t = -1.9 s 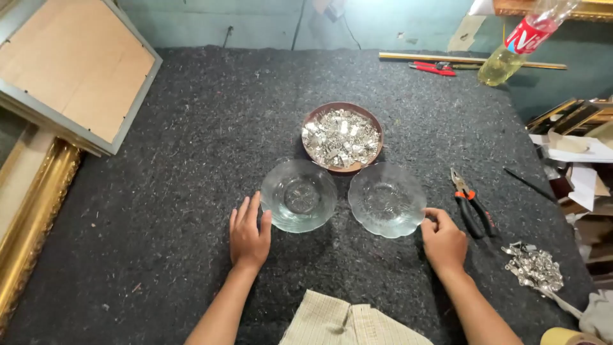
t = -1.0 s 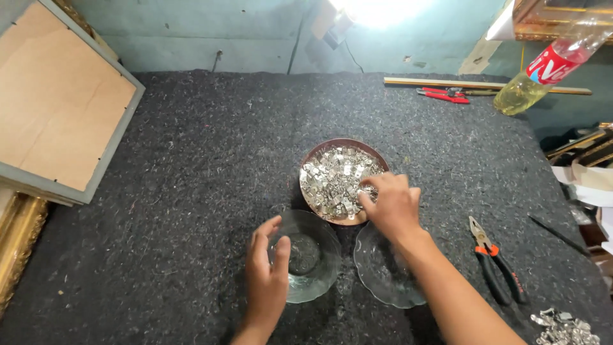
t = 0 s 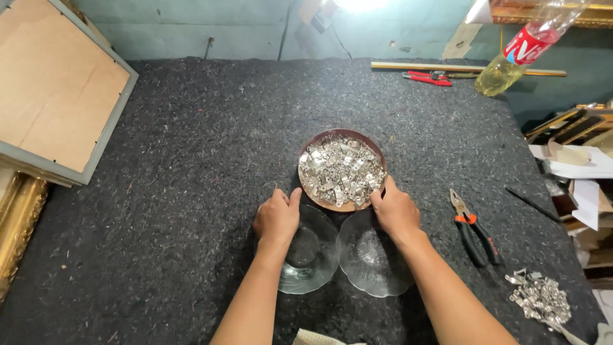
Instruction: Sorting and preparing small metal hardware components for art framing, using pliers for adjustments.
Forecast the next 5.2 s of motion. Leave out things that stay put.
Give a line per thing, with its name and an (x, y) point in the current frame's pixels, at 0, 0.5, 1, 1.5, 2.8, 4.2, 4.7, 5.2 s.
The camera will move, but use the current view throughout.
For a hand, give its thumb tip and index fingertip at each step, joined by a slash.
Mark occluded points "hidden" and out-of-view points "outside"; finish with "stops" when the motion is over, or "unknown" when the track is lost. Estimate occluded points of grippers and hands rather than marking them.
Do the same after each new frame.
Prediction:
small metal picture hanger: hidden hidden hidden hidden (355, 220) (367, 305) (358, 309) (361, 308)
clear greenish glass bowl: (300, 249) (294, 270) (285, 281) stops
clear scalloped glass bowl: (379, 252) (380, 274) stops
left hand: (298, 191)/(290, 206) (281, 236)/(288, 225) (276, 236)/(267, 219) (313, 224)/(310, 212) (305, 253)/(306, 248) (350, 320)/(348, 336) (344, 317)/(349, 331) (355, 308)/(344, 336)
right hand: (374, 193)/(380, 188) (370, 213)/(375, 193) (346, 204)/(348, 200) (337, 205)/(335, 201) (354, 223)/(352, 214) (369, 304)/(362, 277) (370, 297)/(370, 310) (369, 300)/(377, 326)

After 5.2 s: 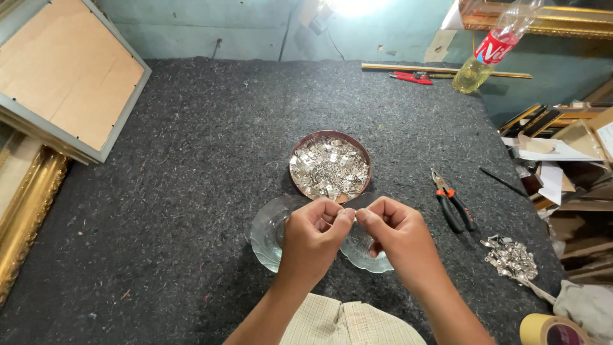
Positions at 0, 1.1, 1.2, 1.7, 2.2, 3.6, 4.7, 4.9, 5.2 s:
left hand: (350, 211)/(341, 232) (341, 203)/(350, 211) (359, 214)/(356, 213) (364, 223)/(359, 216) (359, 214)/(361, 214) (347, 214)/(338, 228) (352, 209)/(360, 207) (353, 214)/(357, 202) (349, 213)/(350, 207)
right hand: (360, 211)/(367, 230) (360, 212)/(357, 224) (365, 210)/(360, 221) (371, 213)/(367, 222) (371, 213)/(367, 223) (354, 228)/(354, 227) (362, 212)/(361, 221) (362, 212)/(361, 219) (357, 218)/(354, 214)

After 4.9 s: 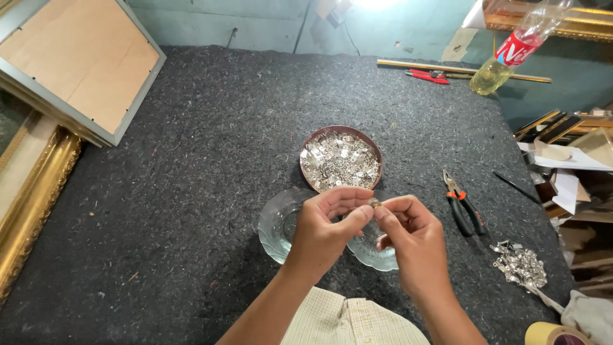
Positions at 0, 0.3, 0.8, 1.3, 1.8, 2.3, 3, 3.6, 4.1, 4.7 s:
pliers with orange and black handles: (460, 200) (460, 200) (460, 200) (460, 200) (462, 198) (487, 185) (415, 196) (374, 214) (380, 214) (384, 214)
small metal picture hanger: (374, 204) (369, 206) (368, 208) (367, 212) (339, 198) (336, 198) (338, 191) (328, 196) stops
left hand: (371, 210)/(375, 198) (365, 209)/(367, 203) (363, 211)/(345, 209) (363, 213)/(365, 220) (338, 200)/(332, 206) (332, 196)/(333, 192) (336, 191)/(338, 195) (325, 199)/(326, 202) (325, 205)/(327, 203) (327, 205)/(330, 204)
right hand: (378, 209)/(377, 216) (373, 214)/(369, 211) (373, 213)/(370, 218) (377, 211)/(369, 227) (455, 216)/(458, 204) (474, 188)/(470, 196) (411, 216)/(398, 201) (379, 234)/(379, 227) (383, 230)/(382, 215) (387, 234)/(382, 208)

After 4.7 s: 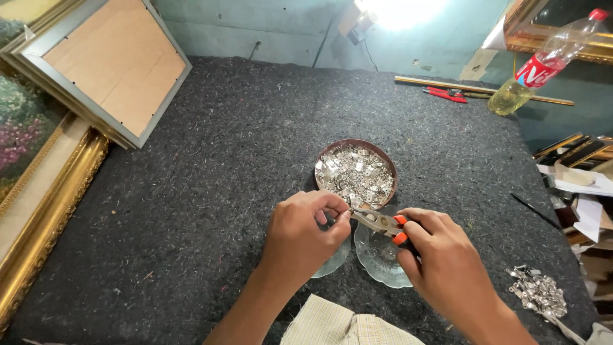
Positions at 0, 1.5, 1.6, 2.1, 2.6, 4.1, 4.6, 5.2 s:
pliers with orange and black handles: (401, 231) (402, 238) (403, 238) (399, 238) (451, 227) stops
small metal picture hanger: (351, 210) (352, 217) (352, 217) (342, 215) (297, 219) hidden hidden hidden
small metal picture hanger: hidden hidden hidden hidden hidden (359, 195) (383, 174) (390, 172)
left hand: (345, 218)/(348, 217) (348, 216)/(347, 228) (347, 215)/(347, 226) (340, 213)/(340, 223) (292, 220)/(297, 226) (333, 191)/(333, 187) (350, 166)/(350, 162) (344, 157)/(347, 163)
right hand: (403, 251)/(398, 224) (402, 253)/(400, 242) (399, 252)/(401, 245) (397, 254)/(398, 243) (444, 238)/(456, 232) (353, 198)/(359, 193) (383, 177)/(382, 176) (390, 176)/(391, 179)

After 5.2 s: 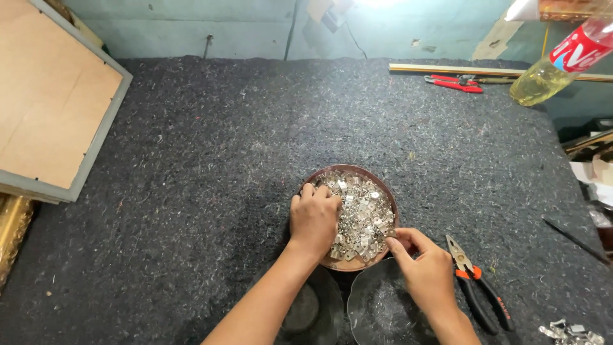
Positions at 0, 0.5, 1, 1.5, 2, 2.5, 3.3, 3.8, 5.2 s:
small metal picture hanger: (390, 234) (384, 242) (369, 312) outside outside outside outside outside outside
left hand: (328, 207)/(332, 214) (336, 225)/(335, 225) (357, 308)/(350, 307) outside outside outside outside outside outside
right hand: (390, 242)/(392, 242) (387, 255)/(386, 232) (385, 312)/(377, 305) outside outside outside outside outside outside

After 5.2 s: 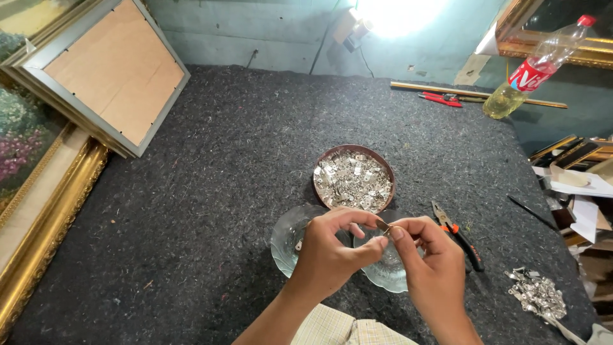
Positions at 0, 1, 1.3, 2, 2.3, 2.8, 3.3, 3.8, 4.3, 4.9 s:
small metal picture hanger: (385, 228) (381, 225) (380, 227) (374, 241) (374, 237) (375, 230) (376, 231) (378, 230) (376, 232) (386, 236)
left hand: (384, 243)/(379, 224) (374, 223)/(377, 230) (373, 225)/(376, 232) (375, 234)/(366, 243) (372, 228)/(362, 241) (369, 228)/(371, 233) (365, 229)/(374, 228) (371, 232)/(372, 236) (370, 234)/(372, 243) (386, 239)/(378, 246)
right hand: (396, 229)/(391, 236) (384, 237)/(382, 220) (384, 237)/(380, 226) (382, 247)/(380, 246) (381, 245)/(382, 247) (382, 241)/(382, 240) (383, 234)/(383, 237) (384, 235)/(379, 228) (382, 234)/(376, 238) (395, 230)/(389, 244)

